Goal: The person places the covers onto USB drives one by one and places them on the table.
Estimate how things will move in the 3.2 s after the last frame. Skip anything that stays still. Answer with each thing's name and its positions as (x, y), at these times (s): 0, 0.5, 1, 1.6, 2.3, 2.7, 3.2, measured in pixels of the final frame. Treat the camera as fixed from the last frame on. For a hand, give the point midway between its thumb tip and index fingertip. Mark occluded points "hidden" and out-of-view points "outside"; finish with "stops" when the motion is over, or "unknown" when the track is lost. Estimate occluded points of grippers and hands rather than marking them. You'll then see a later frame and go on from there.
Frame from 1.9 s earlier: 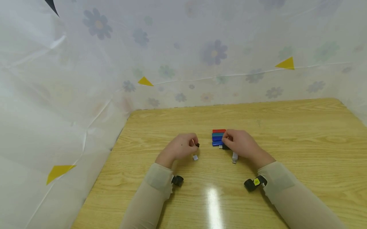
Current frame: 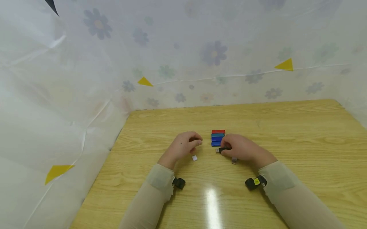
black USB drive: (223, 149) (217, 145) (216, 146) (216, 143) (219, 148) stops
black USB cap: (197, 140) (202, 142) (209, 145) (210, 144) (214, 149) stops
left hand: (204, 141) (208, 143) (212, 146) (212, 145) (207, 140) (204, 143) (199, 157)
right hand: (224, 151) (217, 147) (214, 148) (214, 146) (222, 149) (223, 149) (230, 149)

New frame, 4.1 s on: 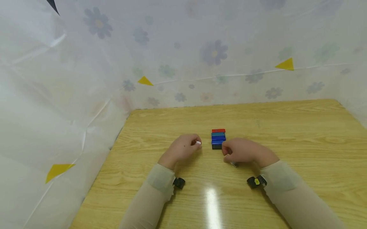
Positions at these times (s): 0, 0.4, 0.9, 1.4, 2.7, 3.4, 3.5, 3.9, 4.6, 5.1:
white USB drive: (231, 159) (225, 159) (222, 155) (216, 149) (212, 146) (214, 141) (214, 142) (213, 145) (220, 153) (221, 152)
white USB cap: (198, 143) (198, 142) (199, 140) (202, 143) (207, 144) (205, 142) (206, 143) (207, 146) (215, 155) (215, 151)
left hand: (203, 146) (203, 146) (205, 142) (207, 144) (213, 148) (212, 144) (212, 144) (214, 146) (210, 152) (210, 154)
right hand: (227, 158) (225, 160) (222, 156) (216, 149) (213, 142) (215, 141) (215, 142) (214, 144) (224, 154) (225, 153)

